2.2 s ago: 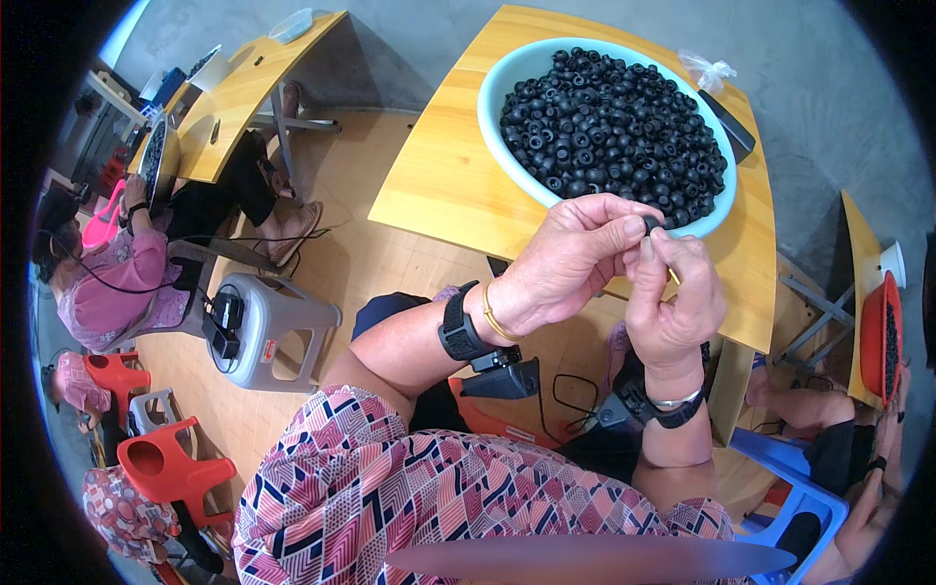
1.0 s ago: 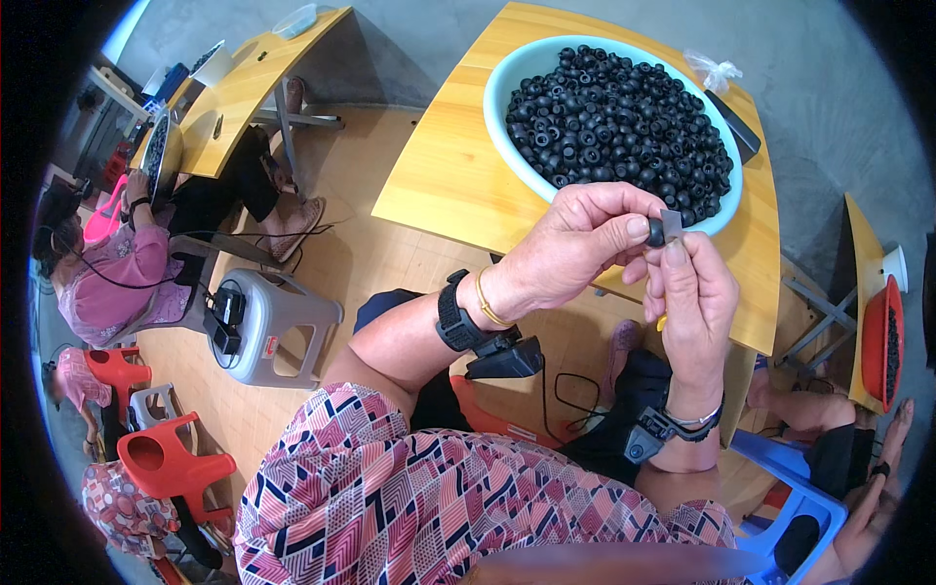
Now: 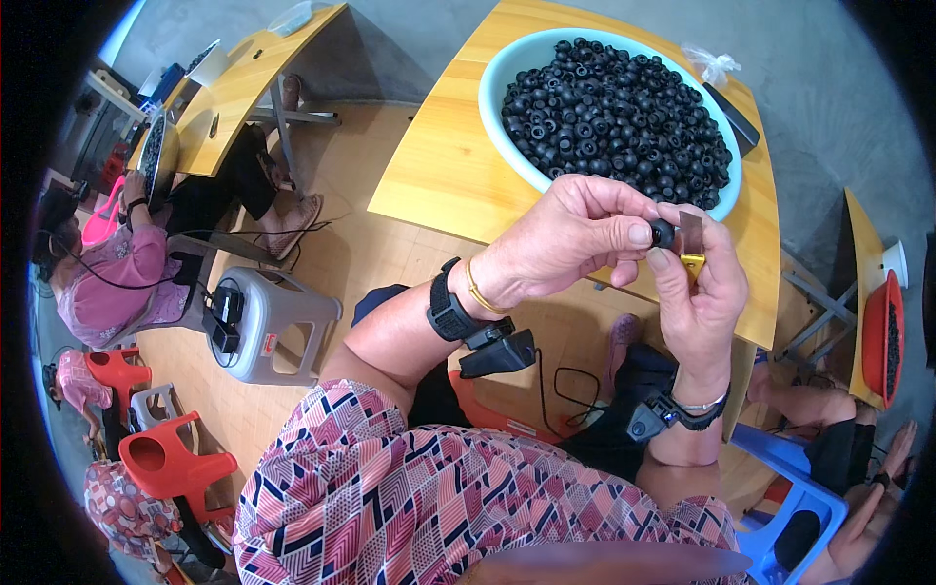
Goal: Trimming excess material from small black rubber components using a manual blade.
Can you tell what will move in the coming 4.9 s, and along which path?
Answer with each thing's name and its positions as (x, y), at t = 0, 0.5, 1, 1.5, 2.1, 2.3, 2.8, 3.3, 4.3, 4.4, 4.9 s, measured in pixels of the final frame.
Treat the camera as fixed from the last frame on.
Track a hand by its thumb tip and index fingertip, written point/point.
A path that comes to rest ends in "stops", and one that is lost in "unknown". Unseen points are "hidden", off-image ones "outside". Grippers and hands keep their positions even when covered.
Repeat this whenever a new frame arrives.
small blade with yellow handle: (692, 246) (688, 255) (703, 266) (699, 283) (802, 272) (796, 389) (808, 384) (708, 243) (684, 256) (686, 256) (701, 272)
small black rubber cap: hidden hidden hidden hidden hidden hidden hidden (661, 216) (647, 242) (648, 244) (657, 222)
left hand: (640, 233)/(658, 223) (644, 225)/(657, 232) (646, 229)/(654, 239) (644, 221)/(646, 245) (641, 199)/(639, 192) (567, 171)/(554, 167) (582, 176)/(571, 164) (649, 214)/(661, 214) (638, 245)/(650, 239) (638, 243)/(649, 239) (639, 217)/(653, 218)
right hand: (651, 249)/(672, 212) (645, 260)/(663, 222) (660, 251)/(673, 222) (660, 254)/(682, 240) (810, 295)/(815, 274) (823, 376)/(823, 363) (807, 372)/(807, 360) (665, 239)/(684, 204) (639, 256)/(645, 218) (641, 255)/(646, 218) (653, 240)/(666, 216)

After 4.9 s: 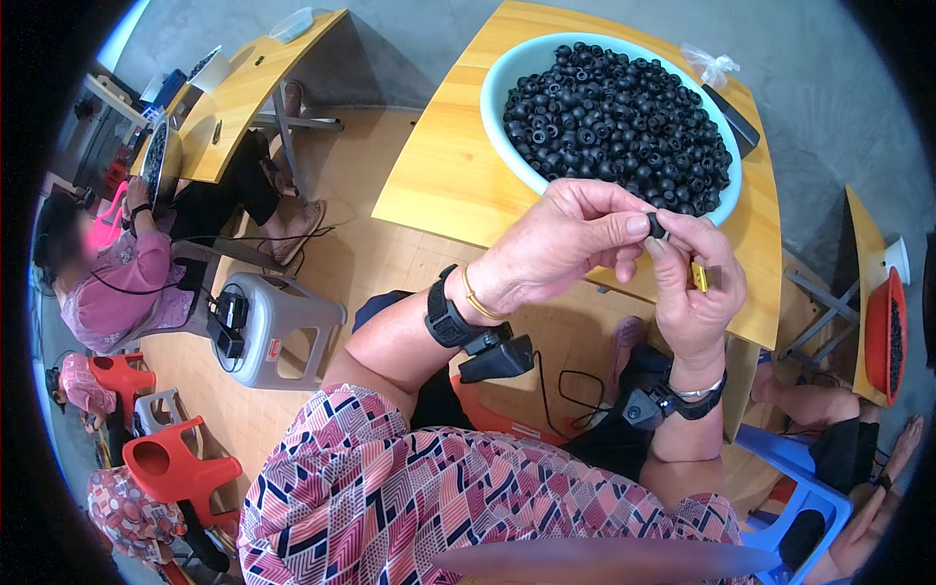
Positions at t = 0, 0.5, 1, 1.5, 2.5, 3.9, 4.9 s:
small blade with yellow handle: (701, 273) (690, 283) (691, 282) (733, 225) (673, 235) (642, 247) (657, 226)
right hand: (653, 243)/(665, 218) (652, 244)/(666, 233) (652, 242)/(665, 236) (712, 235)/(699, 213) (674, 257)/(657, 258) (646, 264)/(627, 275) (658, 248)/(636, 255)

